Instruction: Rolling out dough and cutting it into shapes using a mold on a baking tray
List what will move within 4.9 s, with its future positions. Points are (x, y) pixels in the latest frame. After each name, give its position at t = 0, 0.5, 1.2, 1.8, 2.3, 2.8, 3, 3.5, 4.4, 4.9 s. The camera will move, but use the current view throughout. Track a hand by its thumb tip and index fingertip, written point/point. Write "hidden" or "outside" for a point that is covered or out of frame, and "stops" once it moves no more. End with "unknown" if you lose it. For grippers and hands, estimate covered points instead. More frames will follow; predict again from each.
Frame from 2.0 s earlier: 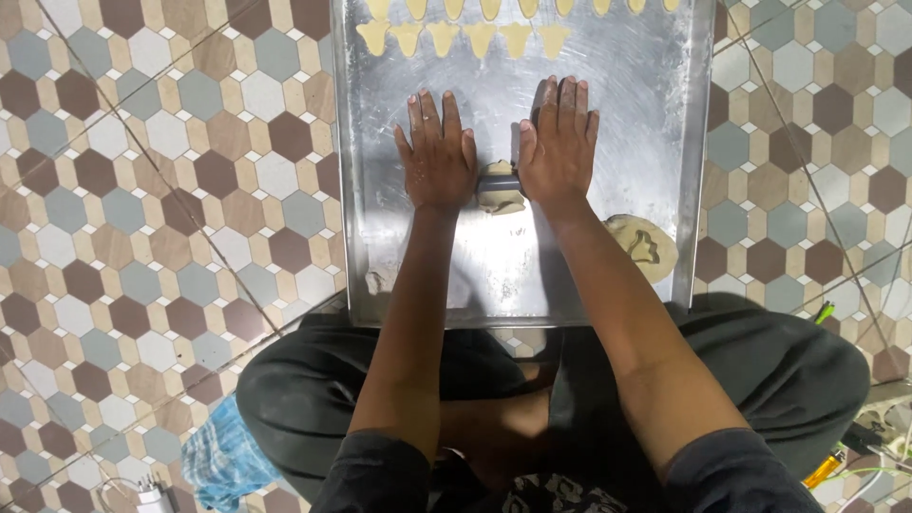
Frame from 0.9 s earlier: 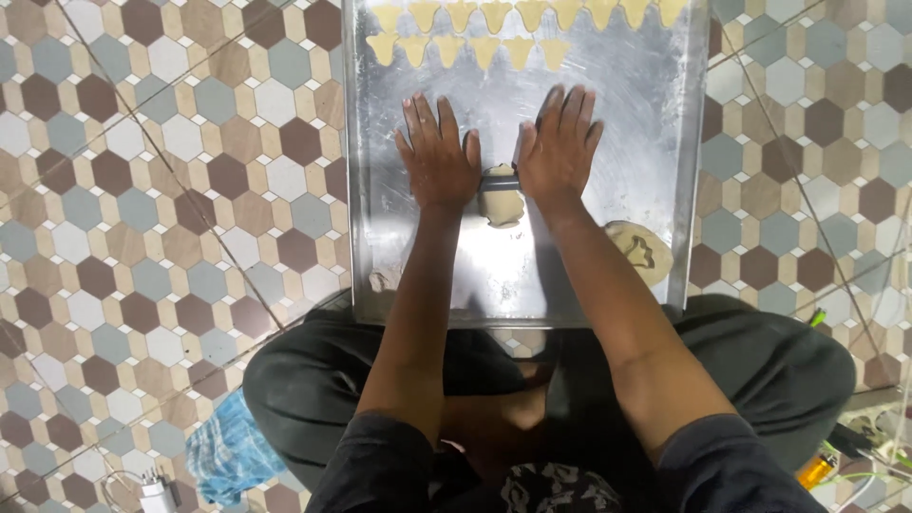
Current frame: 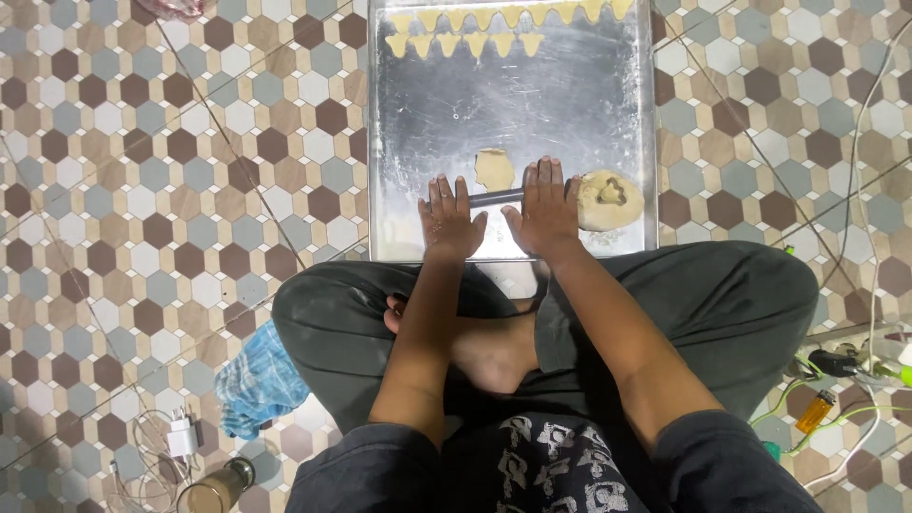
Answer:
dark thin rolling pin: (496, 198) (499, 194) (492, 167) (492, 171) (498, 201) (492, 216) (490, 221) (481, 245) (488, 244) (494, 204)
small flattened piece of dough: (493, 171) (493, 171) (493, 171) (493, 171) (493, 171) (493, 171) (493, 171) (496, 181) (492, 194) (492, 194)
left hand: (484, 214)/(458, 182) (479, 195)/(458, 165) (466, 131)/(447, 104) (467, 138)/(449, 110) (478, 206)/(460, 175) (479, 237)/(456, 201) (482, 231)/(457, 208) (493, 178)/(483, 151) (466, 223)/(466, 209) (466, 219)/(461, 202)
right hand: (505, 207)/(534, 171) (506, 192)/(535, 158) (503, 124)/(528, 92) (500, 123)/(527, 87) (512, 193)/(534, 159) (499, 240)/(523, 203) (505, 243)/(522, 208) (516, 245)/(515, 240) (520, 241)/(519, 233) (513, 201)/(517, 171)

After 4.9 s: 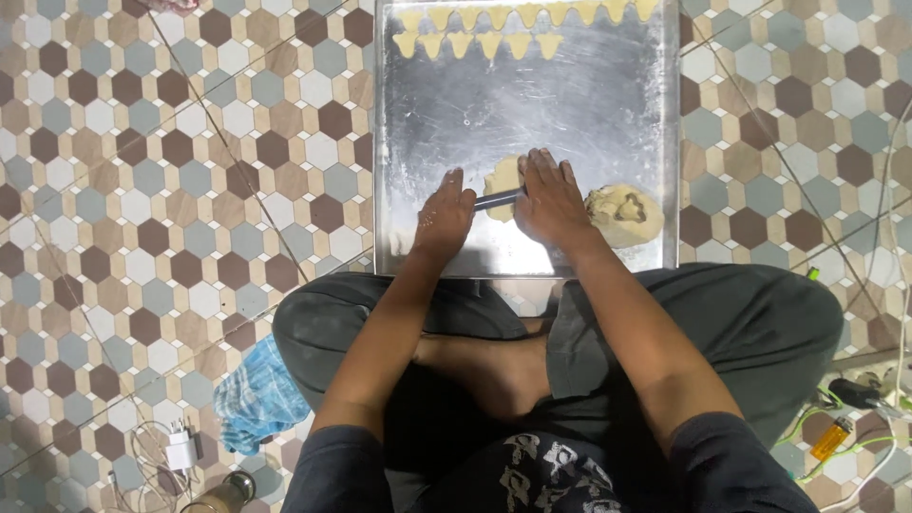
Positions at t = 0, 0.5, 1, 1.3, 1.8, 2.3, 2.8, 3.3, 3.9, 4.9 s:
dark thin rolling pin: (499, 198) (491, 200) (484, 196) (483, 190) (482, 179) (481, 170) (486, 192) (498, 221) (485, 202) (483, 192)
left hand: (469, 212)/(464, 195) (481, 181)/(465, 153) (493, 163)/(476, 136) (491, 151)/(474, 136) (488, 137)/(472, 123) (485, 118)/(467, 104) (486, 160)/(459, 138) (502, 219)/(474, 193) (477, 185)/(449, 160) (471, 162)/(443, 138)
right hand: (520, 196)/(525, 162) (505, 167)/(518, 131) (496, 155)/(507, 119) (496, 149)/(507, 116) (499, 137)/(505, 112) (496, 119)/(508, 86) (506, 156)/(519, 113) (514, 203)/(532, 168) (484, 155)/(490, 116) (473, 124)/(491, 85)

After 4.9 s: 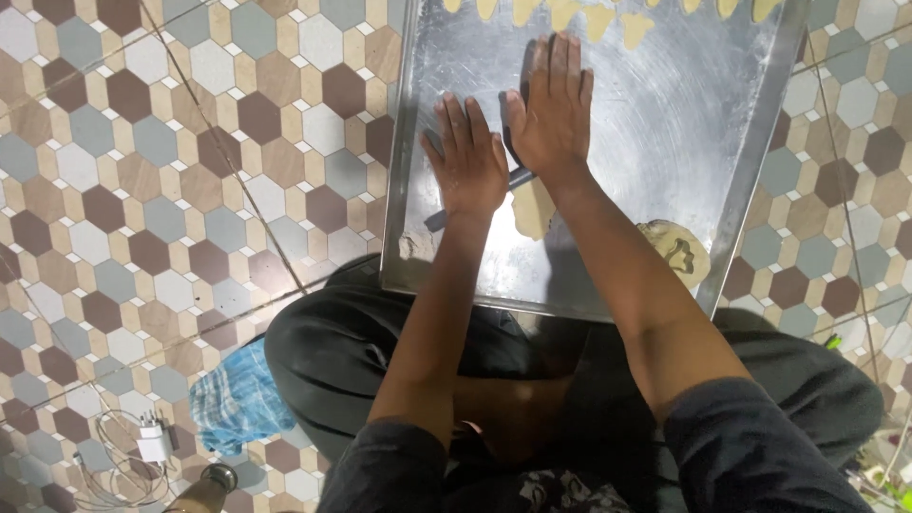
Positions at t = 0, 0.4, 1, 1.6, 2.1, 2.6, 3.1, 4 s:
dark thin rolling pin: (507, 182) (503, 188) (507, 186) (509, 219) (521, 235) (494, 188) (518, 224) (520, 219)
left hand: (498, 139)/(467, 102) (503, 156)/(476, 116) (510, 150)/(484, 111) (531, 199)/(509, 159) (556, 258)/(537, 212) (512, 147)/(490, 106) (552, 236)/(552, 187) (494, 226)/(495, 214)
right hand: (511, 92)/(543, 41) (523, 99)/(561, 55) (525, 89)/(570, 48) (546, 150)/(583, 102) (576, 222)/(624, 180) (626, 245)/(680, 203) (617, 232)/(676, 189) (530, 324)/(535, 316)

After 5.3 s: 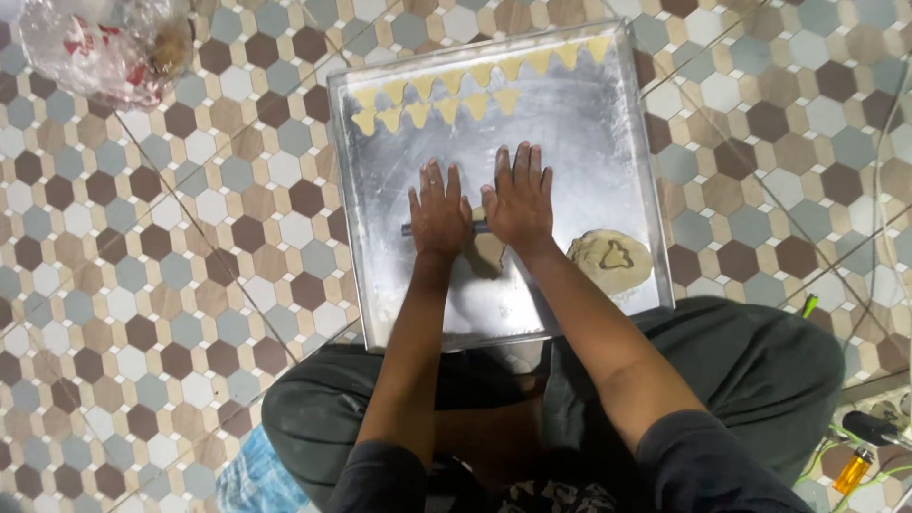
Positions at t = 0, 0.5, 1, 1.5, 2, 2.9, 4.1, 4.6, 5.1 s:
dark thin rolling pin: (476, 227) (482, 212) (474, 222) (471, 259) (479, 243) (474, 211) (474, 205) (478, 228) (480, 257)
left hand: (464, 201)/(451, 166) (464, 185)/(448, 151) (463, 201)/(449, 165) (477, 283)/(455, 241) (475, 240)/(451, 210) (460, 168)/(437, 143) (460, 158)/(433, 137) (471, 222)/(450, 190) (486, 301)/(464, 251)
right hand: (483, 189)/(504, 147) (488, 178)/(512, 141) (483, 196)/(507, 159) (480, 284)/(492, 236) (483, 231)/(502, 193) (494, 141)/(512, 117) (463, 151)/(481, 117) (470, 215)/(493, 177) (483, 294)/(493, 247)

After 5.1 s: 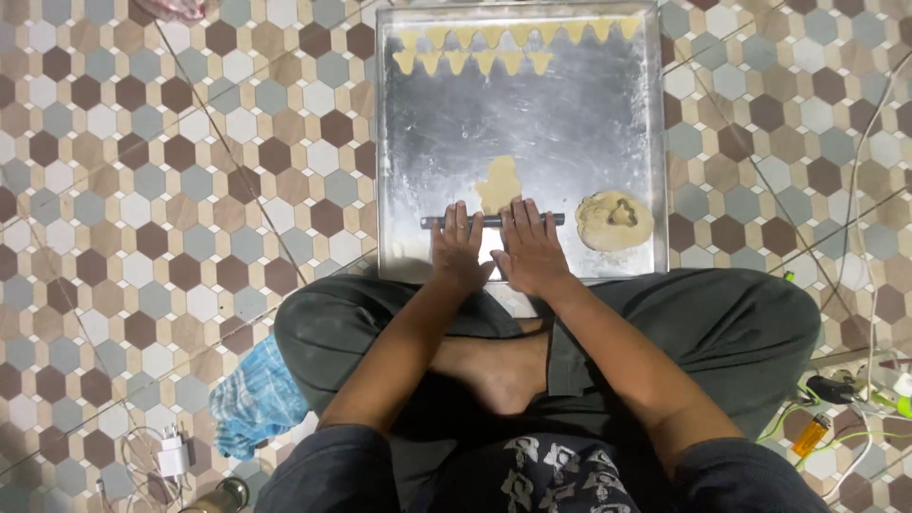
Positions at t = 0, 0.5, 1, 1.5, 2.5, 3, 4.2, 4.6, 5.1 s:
dark thin rolling pin: (492, 221) (498, 209) (492, 182) (491, 171) (494, 198) (498, 223) (495, 196) (489, 197) (494, 205)
left hand: (491, 264)/(476, 215) (495, 216)/(479, 179) (487, 152)/(471, 126) (484, 131)/(471, 125) (491, 183)/(474, 156) (498, 255)/(488, 209) (495, 176)/(477, 143) (492, 171)/(475, 139) (497, 188)/(476, 149)
right hand: (492, 253)/(505, 213) (498, 205)/(511, 171) (491, 142)/(507, 116) (490, 120)/(500, 117) (495, 167)/(519, 138) (504, 241)/(517, 202) (508, 168)/(525, 136) stops

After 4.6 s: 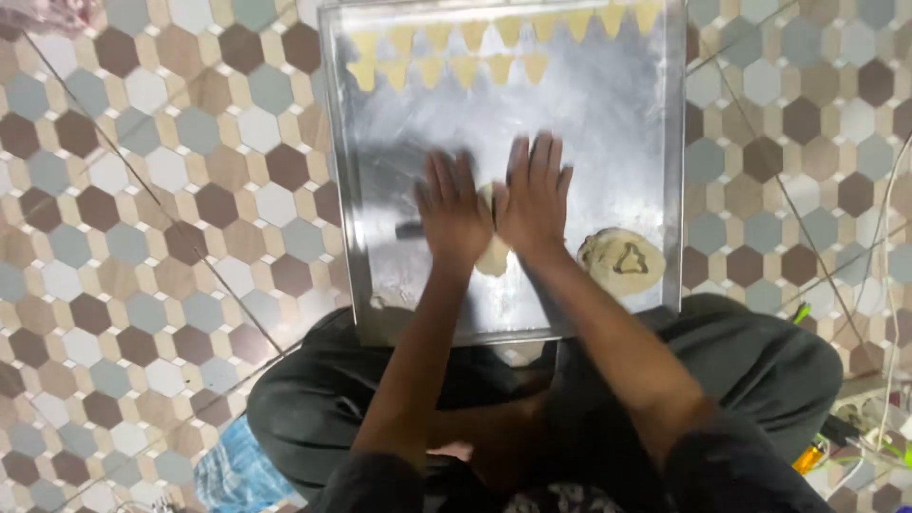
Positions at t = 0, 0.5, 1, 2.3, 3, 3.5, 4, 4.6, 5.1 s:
dark thin rolling pin: (480, 224) (486, 232) (483, 229) (491, 244) (485, 219) (493, 259) (495, 264) (487, 217) (484, 213)
left hand: (484, 191)/(462, 153) (489, 205)/(464, 162) (484, 180)/(458, 142) (489, 214)/(468, 179) (480, 168)/(455, 129) (500, 249)/(473, 214) (506, 256)/(478, 222) (498, 167)/(465, 131) (485, 157)/(458, 121)
right hand: (493, 183)/(524, 138) (501, 184)/(530, 143) (498, 160)/(537, 121) (508, 207)/(531, 166) (500, 157)/(531, 115) (510, 247)/(537, 208) (511, 256)/(541, 217) (501, 164)/(530, 125) (497, 155)/(523, 114)

